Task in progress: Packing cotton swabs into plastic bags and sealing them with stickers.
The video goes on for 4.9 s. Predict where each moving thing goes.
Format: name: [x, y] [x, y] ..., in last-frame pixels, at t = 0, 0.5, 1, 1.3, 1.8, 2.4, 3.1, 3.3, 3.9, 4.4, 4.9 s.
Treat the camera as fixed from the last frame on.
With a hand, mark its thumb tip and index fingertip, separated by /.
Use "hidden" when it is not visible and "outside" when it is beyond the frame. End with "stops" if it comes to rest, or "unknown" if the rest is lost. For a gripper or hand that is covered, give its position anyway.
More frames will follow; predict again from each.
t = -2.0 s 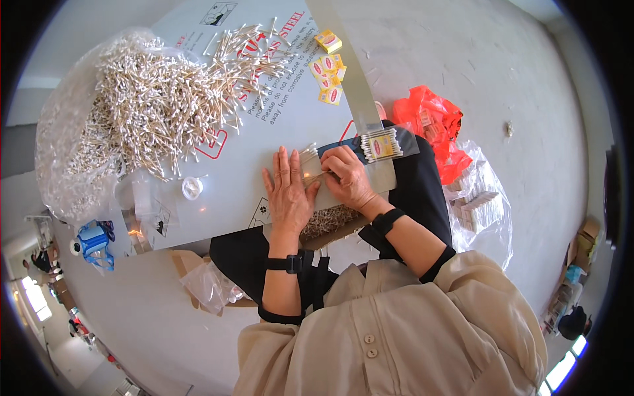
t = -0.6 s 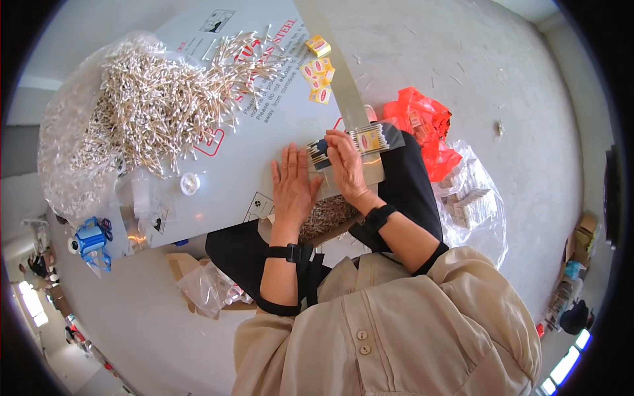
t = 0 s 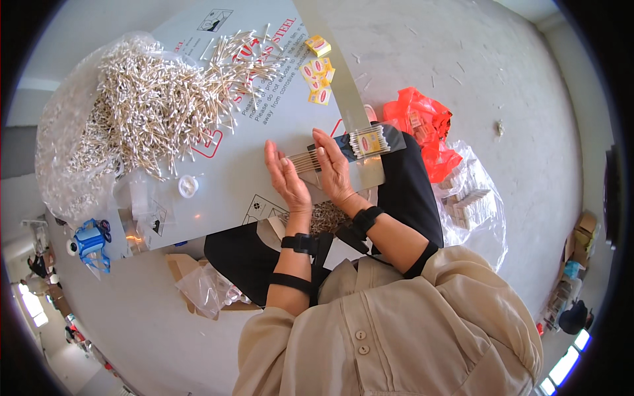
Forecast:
left hand: [282, 158]/[267, 143] [209, 145]/[211, 141] [242, 157]/[236, 154] [153, 174]/[153, 172] [514, 362]/[494, 321] [551, 319]/[552, 324] [43, 294]/[48, 308] [44, 315]/[45, 323] [84, 237]/[80, 242] [165, 178]/[164, 175] [309, 181]/[304, 153]
right hand: [316, 149]/[315, 134] [273, 237]/[276, 237] [243, 326]/[237, 315] [312, 354]/[281, 349] [362, 310]/[350, 310] [309, 351]/[282, 353] [267, 316]/[263, 318] [281, 301]/[283, 303] [303, 352]/[302, 348] [299, 307]/[298, 301] [322, 178]/[326, 174]

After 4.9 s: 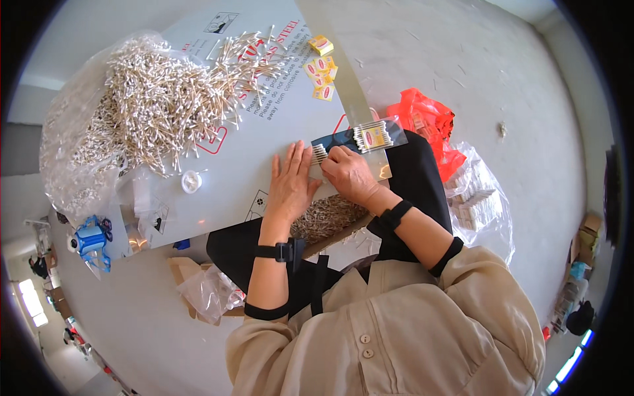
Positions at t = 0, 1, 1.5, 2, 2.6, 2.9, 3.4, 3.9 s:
left hand: [313, 178]/[307, 149] [271, 123]/[257, 109] [263, 102]/[264, 96] [259, 114]/[260, 103] [262, 120]/[263, 116] [268, 139]/[269, 138] [288, 137]/[283, 134] [268, 123]/[267, 116]
right hand: [326, 174]/[329, 170] [333, 149]/[329, 133] [325, 153]/[324, 136] [324, 155]/[324, 137] [323, 154]/[324, 137] [322, 154]/[322, 137] [324, 152]/[323, 142] unknown

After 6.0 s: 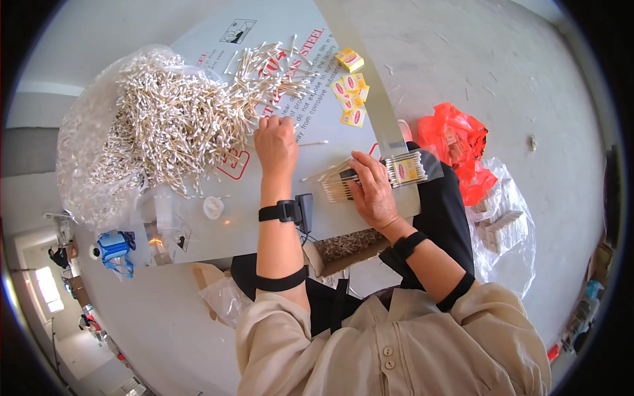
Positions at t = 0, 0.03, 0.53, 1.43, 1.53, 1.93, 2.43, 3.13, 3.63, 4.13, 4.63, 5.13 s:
bunch of cotton swabs: [338, 184] [337, 184] [339, 184] [339, 182] [341, 182] [348, 187] [344, 182] [354, 183] [344, 180] [344, 181] [347, 183] [346, 176]
left hand: [290, 129]/[290, 129] [290, 130]/[290, 129] [293, 144]/[292, 137] [310, 166]/[306, 145] [314, 167]/[306, 145] [352, 203]/[335, 171] [340, 177]/[310, 150] [361, 201]/[343, 164] [344, 199]/[343, 187] [340, 198]/[342, 197] [362, 211]/[345, 175] [359, 207]/[339, 169]
right hand: [355, 184]/[354, 162] [354, 185]/[353, 162] [358, 182]/[355, 161] [353, 155]/[349, 139] [355, 153]/[350, 138] [371, 161]/[364, 149] [364, 155]/[356, 141] [376, 166]/[367, 156] stops

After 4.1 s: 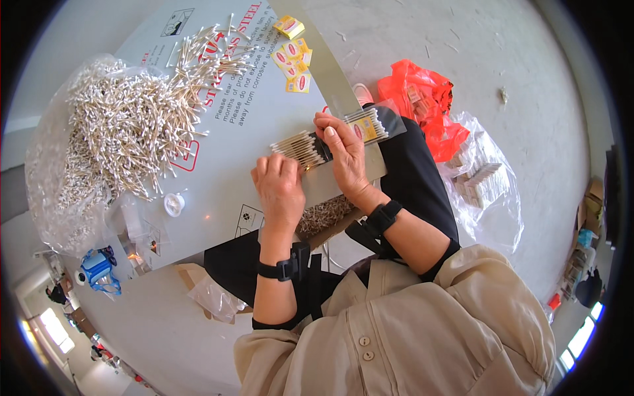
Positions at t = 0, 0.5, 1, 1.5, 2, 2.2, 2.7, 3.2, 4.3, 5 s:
left hand: [298, 171]/[298, 170] [324, 181]/[298, 146] [321, 177]/[292, 140] [255, 143]/[244, 123] [262, 153]/[255, 130] [254, 156]/[249, 133] [315, 171]/[287, 139] [313, 169]/[292, 138] unknown
right hand: [328, 128]/[317, 121] [331, 128]/[317, 121] [329, 129]/[318, 121] [298, 111]/[287, 104] [312, 131]/[302, 117] [314, 128]/[303, 117] [324, 122]/[309, 114] [329, 149]/[328, 146] [329, 160]/[330, 158] [326, 155]/[324, 149]

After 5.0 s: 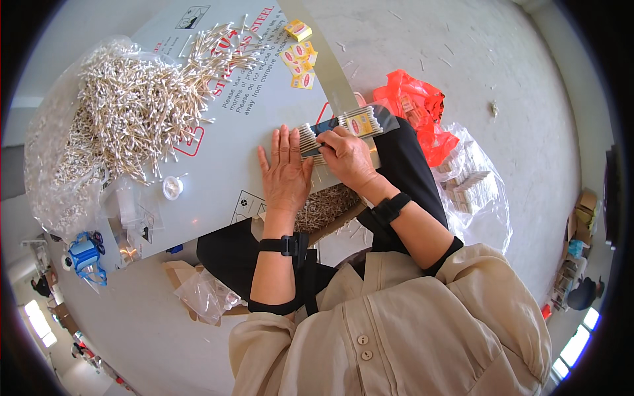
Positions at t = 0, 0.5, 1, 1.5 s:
right hand: [324, 149]/[322, 143] [322, 149]/[321, 143] [321, 147]/[318, 140] [320, 142]/[315, 132]

